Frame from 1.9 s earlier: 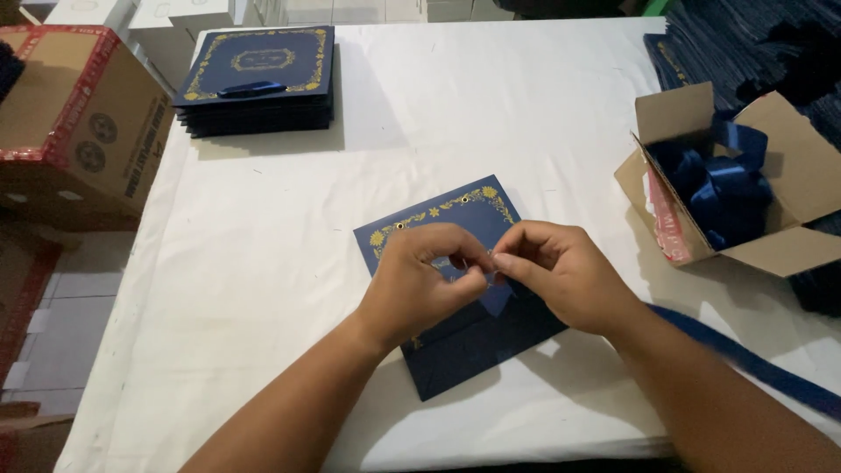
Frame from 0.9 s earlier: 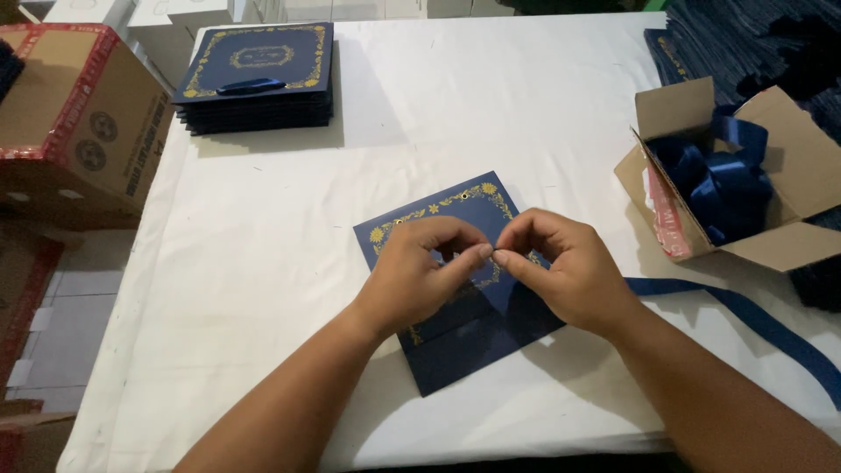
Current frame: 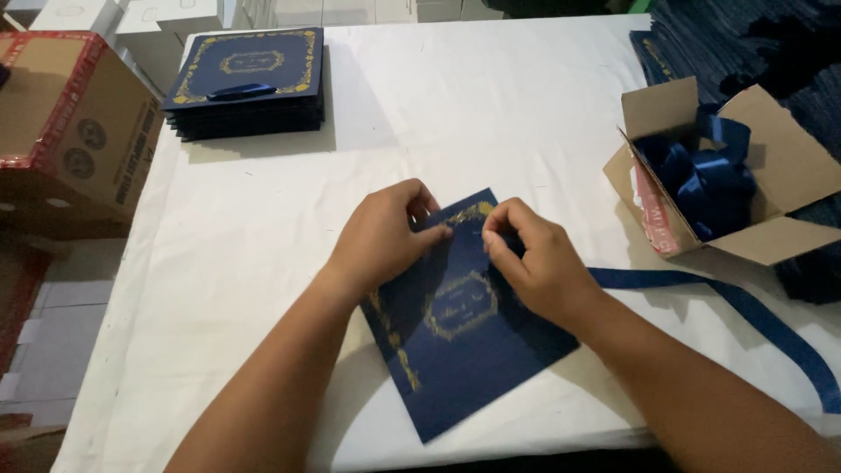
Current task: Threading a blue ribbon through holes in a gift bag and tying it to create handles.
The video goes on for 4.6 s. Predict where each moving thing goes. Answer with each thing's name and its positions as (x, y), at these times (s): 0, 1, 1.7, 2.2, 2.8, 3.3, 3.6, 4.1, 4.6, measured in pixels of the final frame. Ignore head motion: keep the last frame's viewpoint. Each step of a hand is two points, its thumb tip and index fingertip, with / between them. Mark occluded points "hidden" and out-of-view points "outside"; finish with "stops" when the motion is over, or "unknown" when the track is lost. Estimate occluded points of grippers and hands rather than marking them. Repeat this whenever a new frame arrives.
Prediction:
navy gift bag with gold floral print: (463, 313) (491, 364) (490, 364) (490, 363) (489, 357) (492, 351) (492, 351) (460, 346) (476, 338)
blue satin ribbon strip: (677, 277) (665, 285) (665, 285) (658, 286) (495, 261) (508, 264) (480, 250) (363, 199) (361, 196)
left hand: (441, 230)/(432, 214) (444, 269)/(452, 267) (454, 268)/(474, 225) (460, 269)/(478, 208) (392, 195)/(388, 142) (470, 245)/(468, 228) (495, 266)/(492, 235) (337, 156)/(384, 158) (269, 128)/(332, 125)
right hand: (488, 229)/(490, 235) (473, 264)/(477, 268) (471, 262)/(475, 262) (467, 276)/(473, 247) (455, 272)/(485, 232) (519, 267)/(519, 243) (497, 234)/(501, 235) (486, 235)/(485, 235) (443, 306)/(434, 201)

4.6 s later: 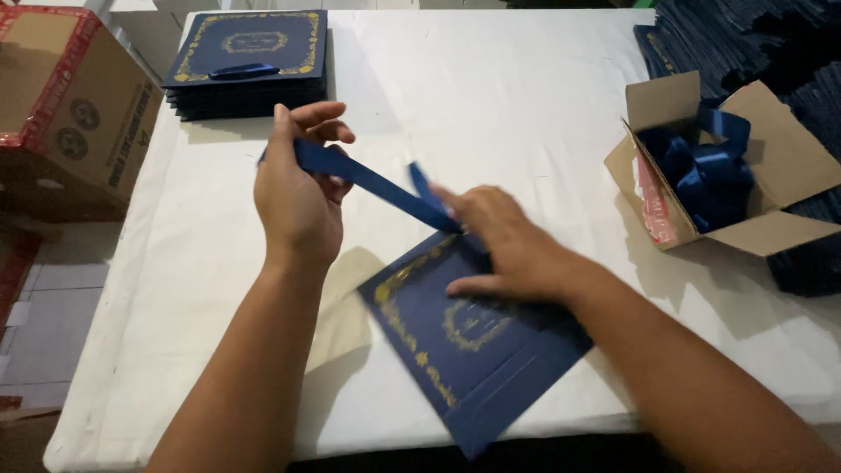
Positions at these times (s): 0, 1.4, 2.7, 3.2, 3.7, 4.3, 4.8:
navy gift bag with gold floral print: (478, 325) (538, 314) stops
blue satin ribbon strip: (368, 180) (494, 230) (523, 208) (506, 201) stops
left hand: (278, 107)/(342, 107) (489, 249)/(486, 240) (476, 238)/(475, 250) (498, 240)/(496, 246) (455, 189)/(462, 194) (486, 220)/(489, 217) (483, 225)/(491, 218)
right hand: (446, 292)/(440, 188) (522, 221)/(521, 240) (467, 284)/(455, 247) (488, 241)/(490, 193) (500, 223)/(500, 222) (499, 225)/(494, 231) (505, 225)/(496, 238)

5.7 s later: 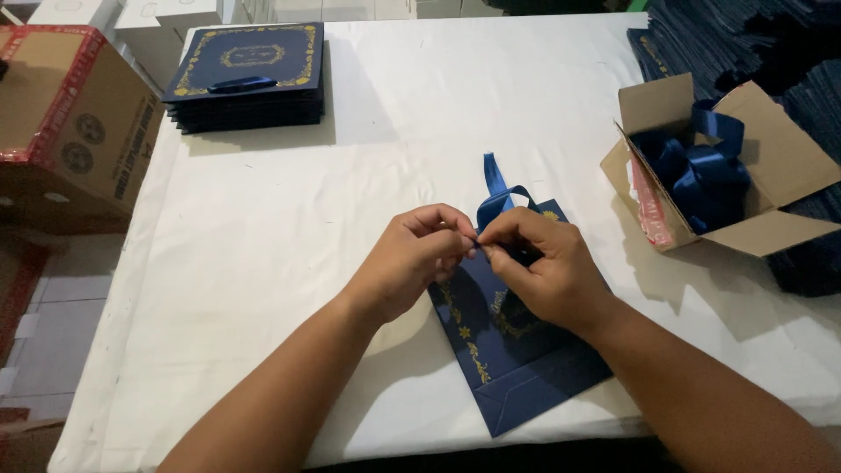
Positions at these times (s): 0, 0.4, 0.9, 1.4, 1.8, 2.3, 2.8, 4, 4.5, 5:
left hand: (470, 240)/(476, 234) (466, 245)/(475, 242) (473, 264)/(479, 259) (468, 265)/(474, 261) (460, 234)/(469, 235) (466, 248)/(472, 253) (476, 235)/(477, 240) (451, 237)/(462, 245) (450, 259)/(469, 254) (454, 273)/(461, 265)
right hand: (495, 245)/(480, 244) (490, 248)/(483, 246) (493, 232)/(475, 240) (482, 246)/(475, 247) (491, 237)/(486, 238) (478, 248)/(476, 231) (485, 231)/(478, 230) (477, 254)/(483, 254) (473, 258)/(478, 266) (468, 273)/(478, 284)

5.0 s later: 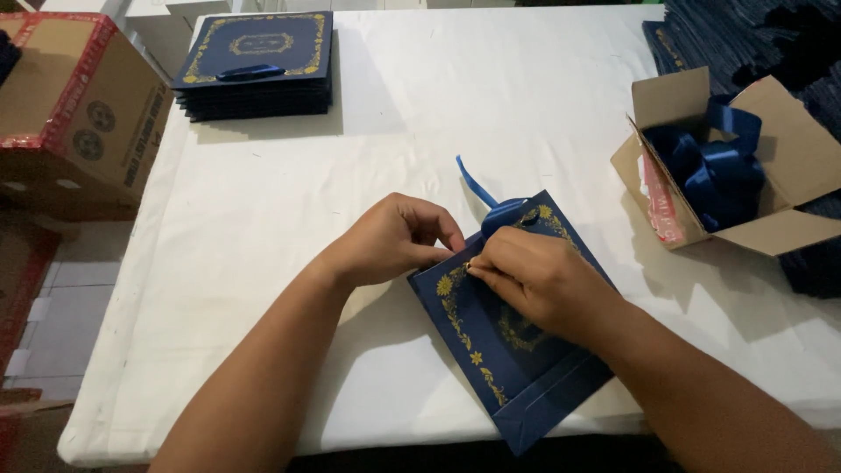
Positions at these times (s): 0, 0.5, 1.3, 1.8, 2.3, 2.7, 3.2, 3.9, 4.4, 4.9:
navy gift bag with gold floral print: (528, 319) (526, 330) (533, 338) (492, 360) (489, 361) (491, 361) (488, 367) (486, 377) (486, 363) (488, 372)
blue satin ribbon strip: (501, 214) (496, 199) (487, 256) (474, 272) (476, 277) (497, 273) (501, 217) (504, 288) (498, 269) (486, 283)
left hand: (460, 266)/(467, 258) (454, 263)/(459, 243) (429, 208)/(402, 236) (433, 227)/(417, 241) (439, 206)/(419, 224) (520, 295)/(495, 259) (512, 327)/(504, 265) (514, 334)/(513, 262) (509, 322)/(501, 261) (486, 228)/(473, 204)
right hand: (475, 266)/(485, 278) (447, 291)/(468, 243) (542, 180)/(548, 197) (503, 240)/(512, 243) (508, 199)/(516, 213) (507, 225)/(517, 233) (502, 237)/(516, 235) (510, 245)/(516, 243) (513, 221)/(519, 193) (511, 213)/(514, 184)

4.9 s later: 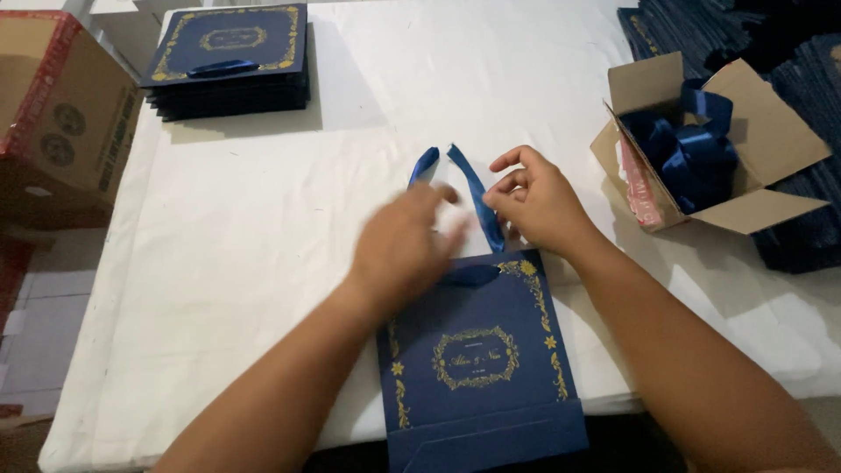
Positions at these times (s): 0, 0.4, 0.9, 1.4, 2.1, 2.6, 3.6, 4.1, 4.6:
blue satin ribbon strip: (470, 273) (462, 272) (455, 221) (454, 215) (456, 213) (453, 214) (457, 223) (453, 221) (440, 215)
left hand: (467, 218)/(454, 195) (410, 176)/(400, 178) (418, 158)/(422, 154) (434, 171)/(439, 159) (438, 157)/(445, 162) (424, 150)/(429, 154) (444, 189)/(448, 173) (434, 162)/(439, 165) (419, 140)/(428, 143)
right hand: (492, 203)/(494, 174) (469, 195)/(476, 192) (455, 174)/(445, 174) (450, 173)/(448, 179) (443, 171)/(442, 162) (434, 175)/(432, 176) (438, 190)/(440, 192) (438, 197)/(435, 193) (441, 200)/(431, 193)

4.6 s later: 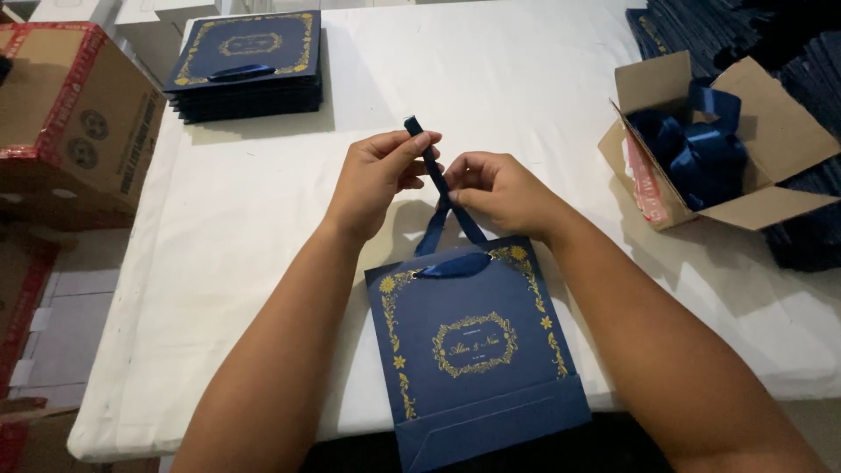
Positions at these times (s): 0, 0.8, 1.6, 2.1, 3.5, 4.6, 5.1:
navy gift bag with gold floral print: (474, 347) (470, 336) (474, 268) (464, 267) (457, 273) stops
blue satin ribbon strip: (449, 210) (445, 205) (435, 164) (444, 170) (436, 172) (444, 175) (442, 182)
left hand: (428, 138)/(437, 140) (411, 128)/(422, 128) (412, 127)/(418, 124) (428, 173)/(402, 112) (434, 181)/(422, 84) (436, 177)/(428, 115) (430, 168)/(419, 103)
right hand: (450, 196)/(440, 190) (446, 193)/(451, 180) (463, 175)/(449, 179) (433, 175)/(437, 174) (450, 175)/(448, 180) (451, 170)/(448, 175) (442, 174)/(443, 171)

